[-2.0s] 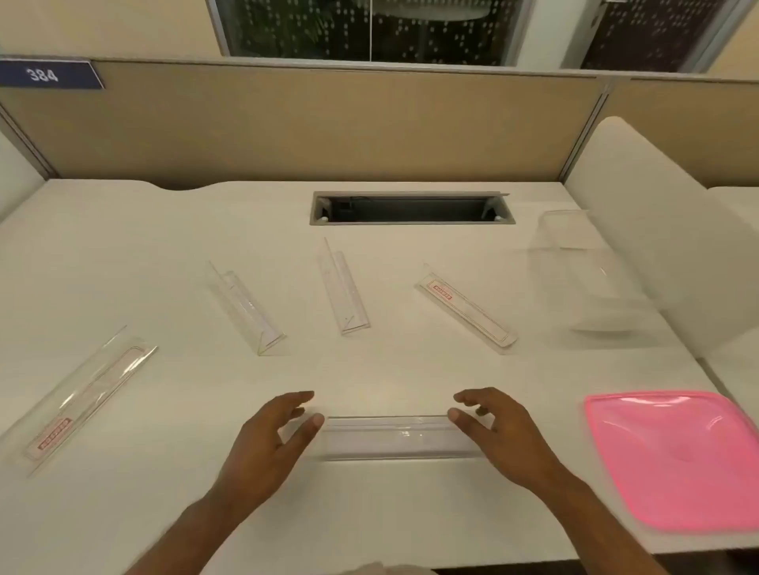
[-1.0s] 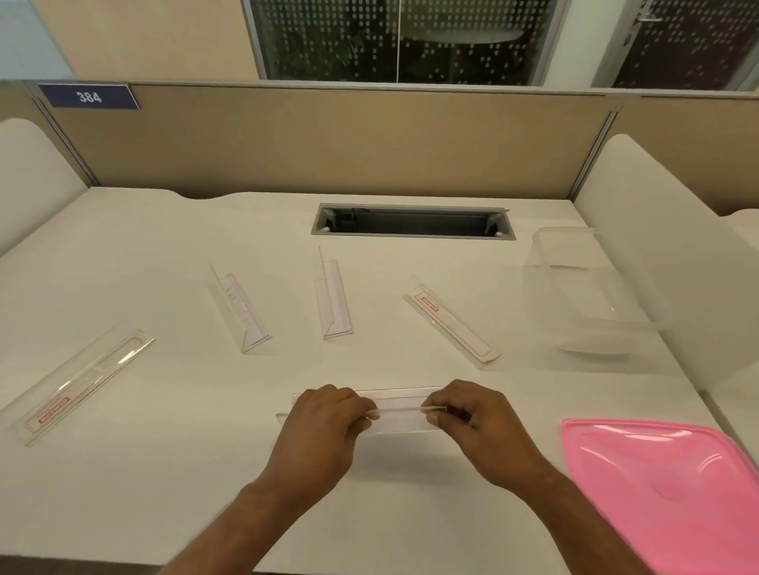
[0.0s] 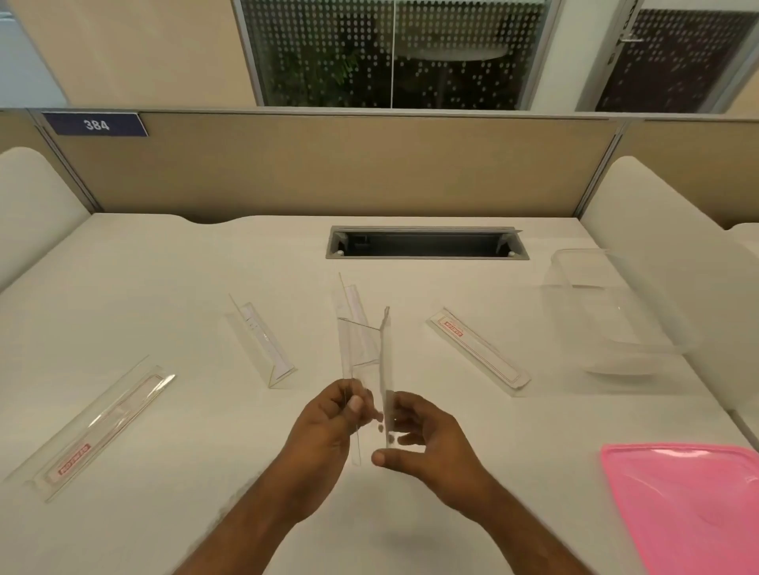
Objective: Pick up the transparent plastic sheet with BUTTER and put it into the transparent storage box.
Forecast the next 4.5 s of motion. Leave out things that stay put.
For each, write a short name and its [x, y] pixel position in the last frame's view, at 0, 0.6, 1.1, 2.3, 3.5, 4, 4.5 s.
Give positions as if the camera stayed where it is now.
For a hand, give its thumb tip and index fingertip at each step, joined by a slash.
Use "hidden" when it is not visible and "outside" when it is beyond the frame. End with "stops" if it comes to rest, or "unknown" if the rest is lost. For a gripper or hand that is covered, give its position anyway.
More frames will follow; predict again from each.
transparent plastic sheet labeled BUTTER: [369, 379] [387, 386] [418, 385] [436, 340] [455, 379] [451, 382] [456, 385]
left hand: [368, 394]/[373, 404] [331, 403]/[305, 335] [388, 413]/[386, 354] [456, 359]/[425, 397] [401, 414]/[383, 330] [398, 416]/[389, 357] [401, 418]/[394, 355]
right hand: [369, 456]/[380, 399] [412, 441]/[417, 383] [467, 411]/[444, 356] [446, 428]/[454, 359] [531, 374]/[509, 357] [531, 385]/[517, 345] [525, 421]/[523, 347]

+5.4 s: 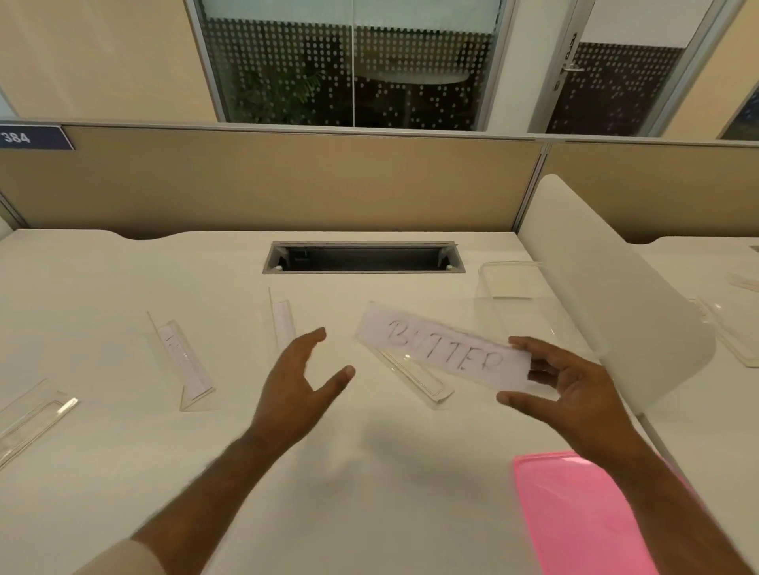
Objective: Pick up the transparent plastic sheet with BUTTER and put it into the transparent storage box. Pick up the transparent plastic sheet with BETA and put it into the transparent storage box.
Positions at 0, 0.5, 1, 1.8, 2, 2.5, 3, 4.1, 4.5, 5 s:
transparent plastic sheet labeled BUTTER: [448, 350] [545, 303] [530, 304] [504, 320] [502, 324] stops
transparent plastic sheet labeled BETA: [410, 370] [410, 370] [410, 370] [410, 370] [410, 370] [410, 370] [410, 370] [391, 399] [366, 416] [345, 401]
left hand: [350, 371]/[324, 330] [375, 373]/[351, 343] [378, 372]/[352, 342] [379, 371]/[352, 340] [379, 371]/[352, 340] [379, 371]/[353, 340] [379, 372]/[352, 341] [330, 399]/[314, 351] [364, 436]/[374, 406] [325, 414]/[339, 408]
right hand: [502, 404]/[508, 342] [558, 339]/[598, 301] [541, 328]/[561, 307] [512, 349]/[525, 336] [520, 348]/[525, 343] [517, 319]/[527, 313] [440, 364]/[445, 362] [446, 412]/[443, 412] [413, 417]/[410, 421] [394, 416]/[401, 381]

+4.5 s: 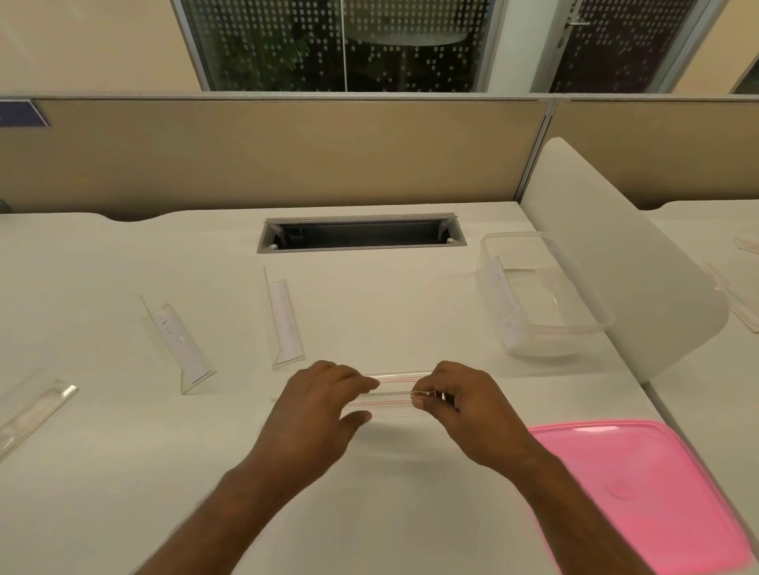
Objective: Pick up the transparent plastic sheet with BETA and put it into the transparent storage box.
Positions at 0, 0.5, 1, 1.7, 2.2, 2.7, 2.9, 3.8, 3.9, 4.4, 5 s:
transparent plastic sheet labeled BETA: [368, 395] [346, 380] [337, 369] [360, 375] [368, 385] [366, 391] [366, 396] [347, 354] [351, 350] [356, 347] [377, 359]
left hand: [367, 416]/[376, 386] [326, 395]/[340, 389] [323, 403]/[326, 397] [317, 418]/[291, 334] [317, 420]/[317, 345] [314, 424]/[315, 366] [318, 436]/[317, 371] [360, 390]/[339, 382] [366, 380]/[348, 385] [368, 379]/[365, 368] [310, 382]/[296, 301]
right hand: [416, 395]/[413, 399] [397, 395]/[403, 360] [372, 420]/[383, 356] [394, 429]/[396, 370] [416, 410]/[410, 354] [412, 414]/[404, 358] [412, 417]/[401, 361] [384, 372]/[395, 330] [371, 384]/[375, 355] [383, 386]/[381, 354] [430, 361]/[413, 342]

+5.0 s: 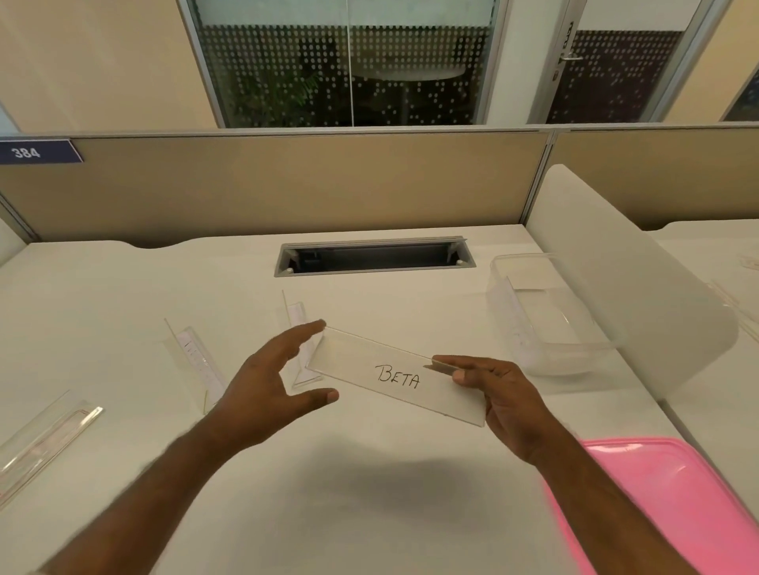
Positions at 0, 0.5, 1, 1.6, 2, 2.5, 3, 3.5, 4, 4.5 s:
transparent plastic sheet labeled BETA: [397, 377] [408, 397] [396, 395] [399, 392] [412, 391] [484, 339] [574, 295] [540, 300] [519, 312] [513, 314]
left hand: [338, 398]/[322, 321] [348, 432]/[341, 350] [333, 434]/[327, 366] [339, 430]/[337, 365] [361, 427]/[353, 366] [393, 374]/[370, 334] [420, 369]/[387, 339] stops
right hand: [451, 378]/[434, 359] [465, 381]/[442, 370] [463, 398]/[449, 350] [474, 427]/[464, 363] [486, 422]/[477, 362] [552, 381]/[550, 325] [602, 326]/[627, 289] [552, 327]/[572, 295] [536, 340]/[546, 322] [527, 319]/[541, 316]

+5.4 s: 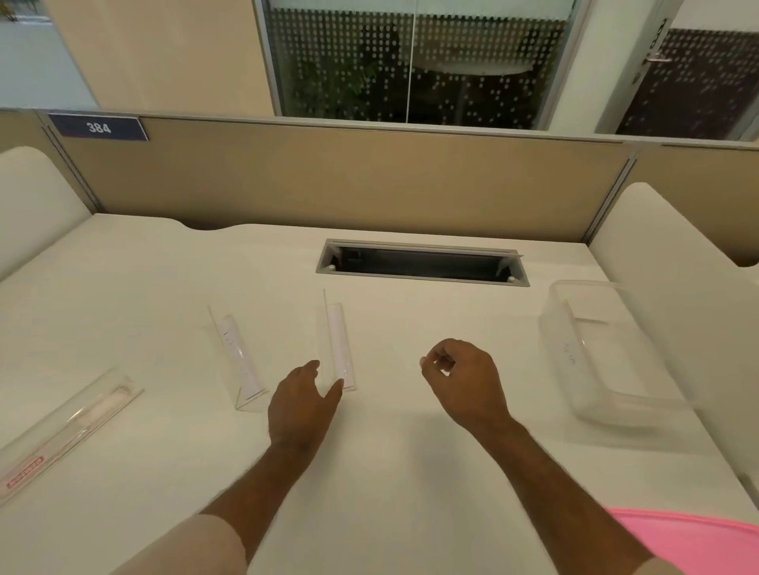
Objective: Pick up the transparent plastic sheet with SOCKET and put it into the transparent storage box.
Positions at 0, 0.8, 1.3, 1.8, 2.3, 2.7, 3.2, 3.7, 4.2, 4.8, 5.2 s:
transparent plastic sheet labeled SOCKET: [337, 344] [368, 387] [377, 425] [392, 432] [392, 426] [400, 397] [389, 374] [370, 367] [385, 385] [401, 391] [414, 381]
left hand: [338, 378]/[314, 361] [293, 393]/[304, 382] [304, 419]/[305, 410] [312, 432]/[324, 420] [320, 437]/[330, 429] [303, 401]/[324, 412] [411, 420]/[394, 416] [377, 439]/[353, 400] [336, 444]/[346, 383] [340, 425]/[357, 361] [346, 417]/[355, 348]
right hand: [426, 359]/[431, 366] [421, 349]/[431, 327] [444, 394]/[439, 397] [469, 427]/[453, 425] [470, 439]/[453, 437] [463, 430]/[453, 432] [420, 442]/[410, 444] [432, 439]/[434, 426] [442, 403]/[462, 339] [447, 425]/[456, 362] [478, 424]/[486, 355]

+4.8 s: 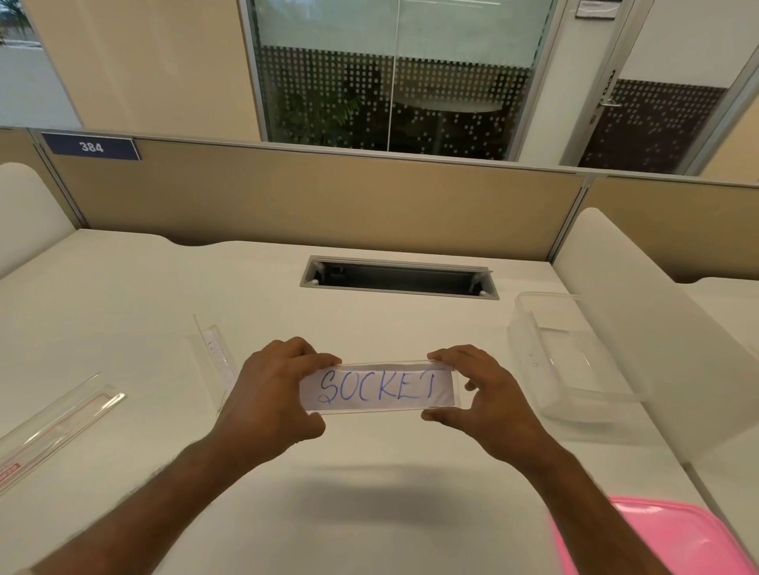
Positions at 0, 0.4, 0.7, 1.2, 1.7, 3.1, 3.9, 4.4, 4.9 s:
transparent plastic sheet labeled SOCKET: [379, 387] [391, 375] [403, 378] [422, 380] [456, 393] [589, 337] [571, 351] stops
left hand: [323, 416]/[339, 356] [329, 405]/[337, 342] [336, 408]/[348, 348] [357, 403]/[369, 348] [394, 415]/[408, 356] [421, 397]/[392, 364] [421, 397]/[392, 364] [343, 395]/[347, 384] [242, 379]/[211, 377]
right hand: [420, 413]/[428, 356] [446, 407]/[453, 346] [460, 408]/[465, 346] [488, 420]/[488, 354] [521, 435]/[520, 372] [602, 364]/[619, 347] [582, 381]/[594, 373] [545, 352]/[536, 360] [347, 366]/[339, 375]

